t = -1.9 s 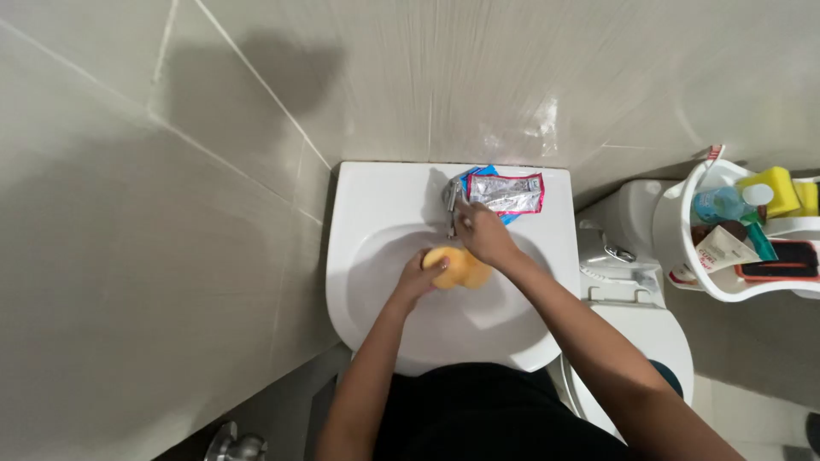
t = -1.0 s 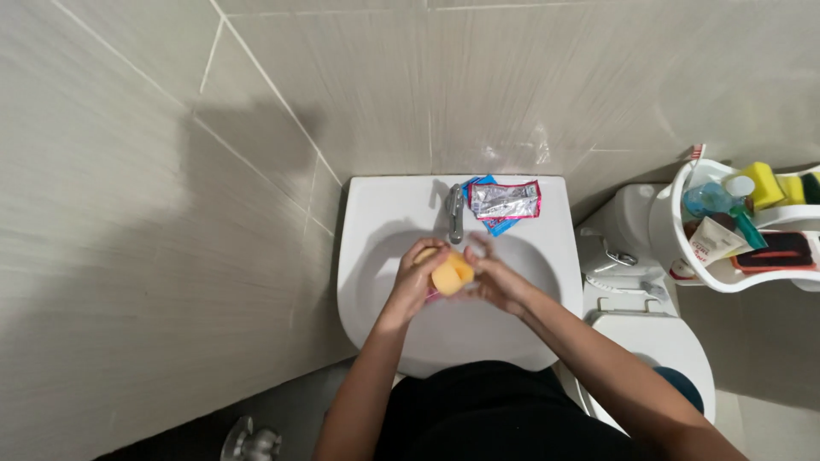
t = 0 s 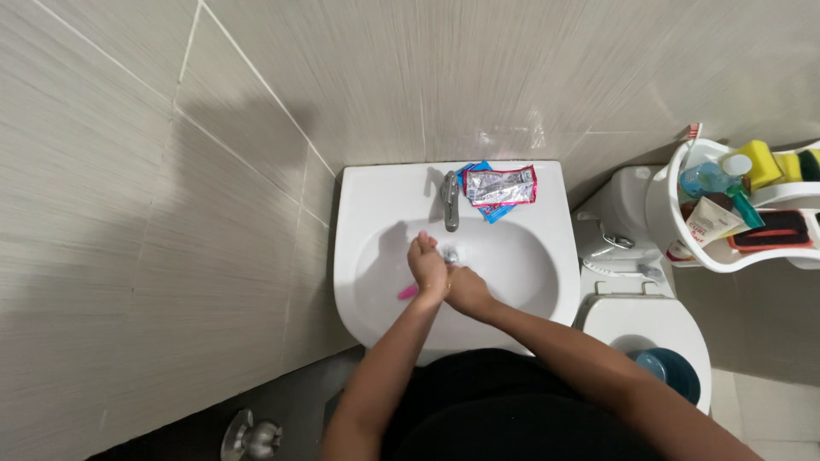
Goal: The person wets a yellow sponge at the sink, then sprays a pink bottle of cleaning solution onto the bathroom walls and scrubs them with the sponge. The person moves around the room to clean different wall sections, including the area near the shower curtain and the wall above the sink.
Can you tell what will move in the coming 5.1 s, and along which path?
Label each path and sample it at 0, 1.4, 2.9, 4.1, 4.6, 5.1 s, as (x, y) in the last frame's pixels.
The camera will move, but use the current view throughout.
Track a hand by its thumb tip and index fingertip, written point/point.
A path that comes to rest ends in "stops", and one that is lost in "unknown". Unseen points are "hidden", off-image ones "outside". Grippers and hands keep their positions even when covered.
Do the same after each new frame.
yellow sponge: hidden (452, 220) (443, 254) (444, 264) (447, 246) (447, 245)
pink spray bottle: (415, 289) (431, 269) (412, 263) (401, 223) (399, 220) (405, 231)
left hand: (420, 233)/(437, 246) (416, 290)/(415, 279) (425, 250)/(416, 257) (435, 237)/(443, 239) (409, 235)/(415, 236) (409, 240)/(419, 245)
right hand: (436, 282)/(445, 282) (451, 230)/(453, 203) (455, 238)/(461, 228) (417, 241)/(417, 247) (436, 249)/(433, 238) (429, 247)/(425, 236)

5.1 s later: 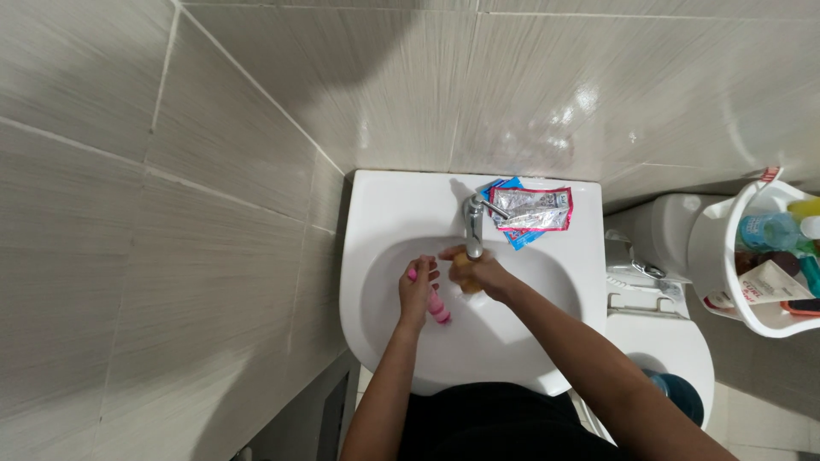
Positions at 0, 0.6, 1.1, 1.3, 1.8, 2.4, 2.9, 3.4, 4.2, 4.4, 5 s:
yellow sponge: (466, 270) (472, 268) (458, 283) (448, 289) (453, 296) (475, 297) (470, 315) (496, 341) (458, 313) (457, 311) (473, 311)
pink spray bottle: (432, 298) (441, 310) (434, 316) (422, 318) (430, 315) (433, 306) (434, 320) (443, 303) (456, 279) stops
chrome faucet lever: (492, 207) (492, 207) (492, 207) (491, 206) (479, 217) stops
left hand: (424, 255)/(434, 258) (447, 269)/(448, 269) (452, 277)/(436, 277) (442, 284)/(424, 281) (443, 289)/(424, 267) (434, 271)/(427, 271) (460, 281)/(445, 272) (503, 295)/(512, 270) (426, 269)/(443, 285) (444, 270)/(441, 273) (467, 287)/(456, 267)
right hand: (447, 271)/(443, 256) (463, 243)/(466, 262) (514, 238)/(515, 227) (496, 225)/(500, 201) (473, 275)/(480, 250) (481, 304)/(490, 273) (482, 331)/(478, 286) (478, 339)/(449, 336) (460, 320)/(468, 316) (451, 341)/(465, 286) (489, 281)/(484, 277)

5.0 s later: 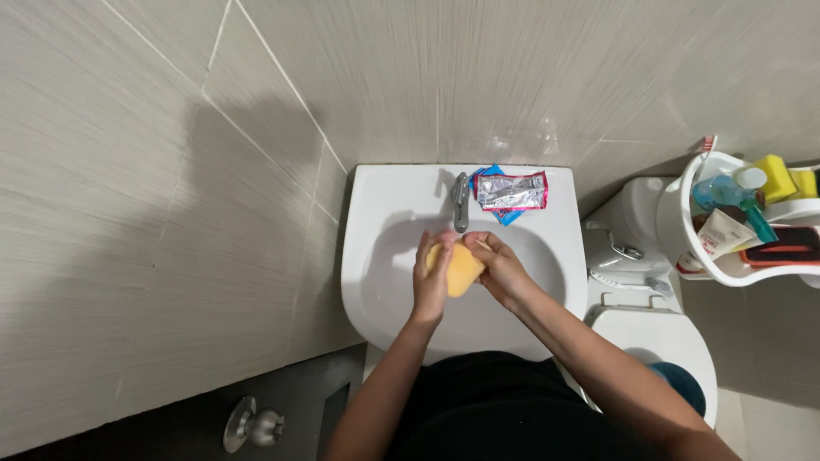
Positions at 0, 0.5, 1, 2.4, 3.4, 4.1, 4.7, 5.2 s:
yellow sponge: (457, 268) (449, 263) (476, 294) (458, 301) (460, 306) stops
left hand: (449, 238)/(441, 228) (455, 241)/(444, 236) (500, 266)/(513, 257) (439, 256)/(454, 263) (446, 259)/(460, 268) (448, 262)/(462, 270) (451, 264)/(464, 272) (453, 268)/(466, 274)
right hand: (471, 240)/(467, 241) (475, 248)/(479, 211) (476, 294)/(443, 289) (453, 298)/(460, 312) (450, 311)/(459, 316) (452, 316)/(461, 320) (447, 321)/(459, 319) (448, 326)/(459, 321)

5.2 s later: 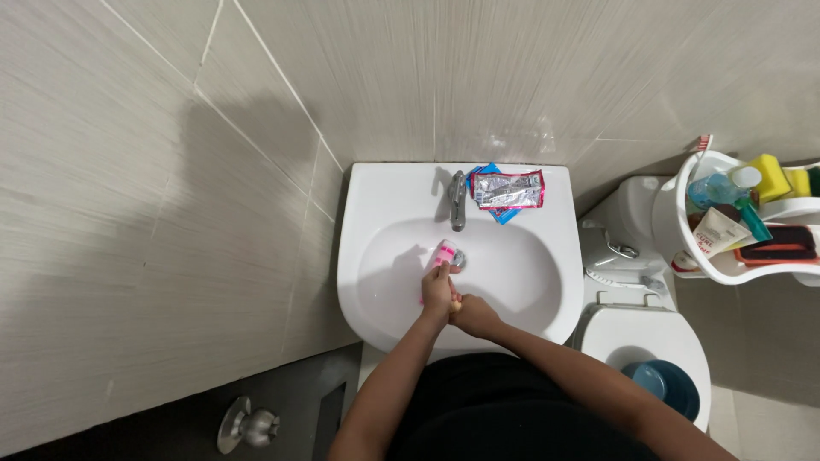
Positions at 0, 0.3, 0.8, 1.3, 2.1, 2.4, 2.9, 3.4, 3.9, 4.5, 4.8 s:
yellow sponge: (456, 305) (472, 293) (487, 299) (484, 300) (481, 301) (480, 300) (484, 294) (501, 246) (486, 259) stops
pink spray bottle: (441, 260) (441, 260) (438, 267) (423, 252) (438, 243) (437, 241) (429, 236) (436, 252) (427, 254) (431, 262) (424, 260)
left hand: (446, 263)/(459, 269) (420, 265)/(414, 263) (446, 308)/(438, 295) (392, 256)/(398, 258) (397, 249)/(412, 247) (395, 247)/(411, 245) (383, 241)/(400, 239) (394, 243)/(406, 253) (404, 241)/(409, 227) (403, 241)/(412, 218) (424, 251)/(403, 227)
right hand: (440, 321)/(452, 316) (459, 315)/(474, 307) (472, 320)/(486, 316) (472, 322)/(485, 319) (471, 324)/(482, 300) (469, 332)/(481, 306) (470, 317)/(483, 302) (465, 261)/(476, 247) (463, 288)/(465, 266) (462, 288)/(463, 272) (462, 286)/(465, 276)

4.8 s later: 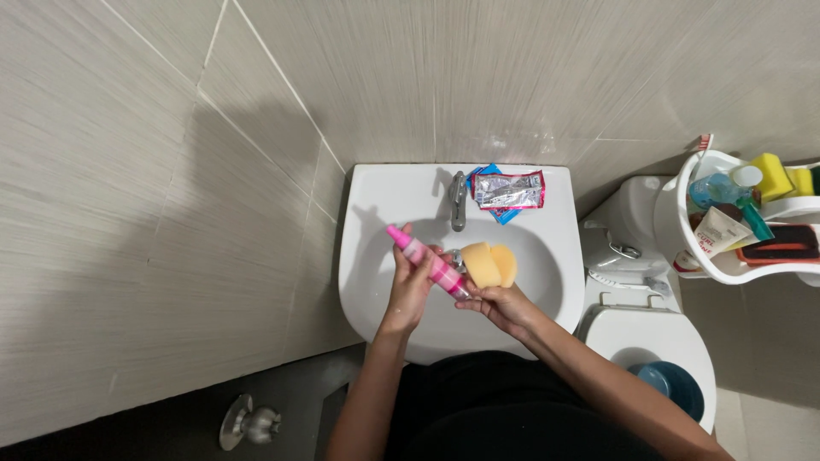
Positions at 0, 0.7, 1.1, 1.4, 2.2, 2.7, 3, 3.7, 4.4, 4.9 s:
yellow sponge: (488, 265) (454, 289) (471, 296) (454, 326) outside outside outside outside outside outside
pink spray bottle: (429, 262) (408, 265) (411, 295) (395, 334) outside outside outside outside outside outside
left hand: (429, 253)/(408, 230) (397, 244)/(404, 243) (404, 269)/(408, 256) (384, 324)/(376, 301) outside outside outside outside outside outside
right hand: (466, 288)/(470, 278) (450, 307)/(453, 265) (466, 326)/(468, 291) (460, 363)/(443, 336) outside outside outside outside outside outside

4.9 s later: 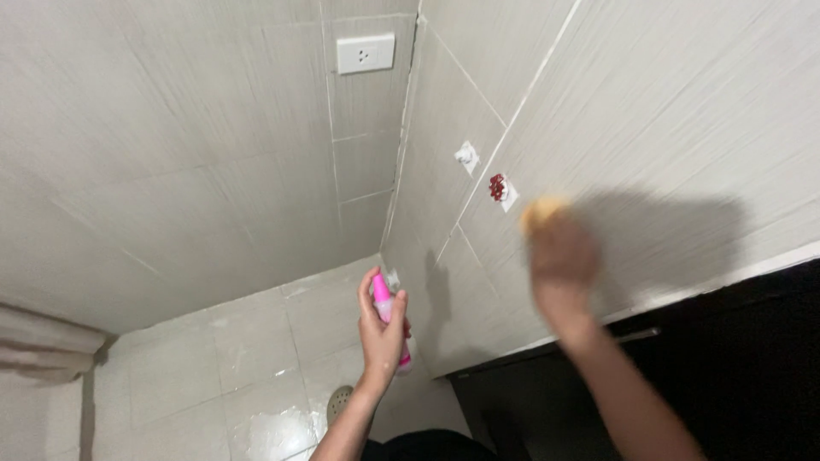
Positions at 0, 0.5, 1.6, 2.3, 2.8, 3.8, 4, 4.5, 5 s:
yellow sponge: (551, 224) (505, 297) (597, 323) (502, 254) (534, 194) (578, 305) (574, 299) (542, 178) (478, 286)
pink spray bottle: (389, 320) (409, 316) (514, 265) (463, 294) (446, 302) (502, 274) (497, 260) (457, 283) (352, 318)
left hand: (401, 294)/(380, 270) (424, 299)/(398, 267) (534, 256)/(520, 230) (475, 273)/(448, 251) (462, 282)/(422, 260) (489, 227)/(513, 251) (486, 218)/(506, 247) (442, 238)/(463, 264) (315, 273)/(347, 289)
right hand: (544, 230)/(538, 210) (487, 299)/(485, 282) (593, 337)/(604, 319) (493, 259)/(490, 256) (528, 205)/(521, 189) (581, 322)/(570, 301) (578, 320)/(564, 295) (535, 190)/(528, 177) (478, 293)/(465, 286)

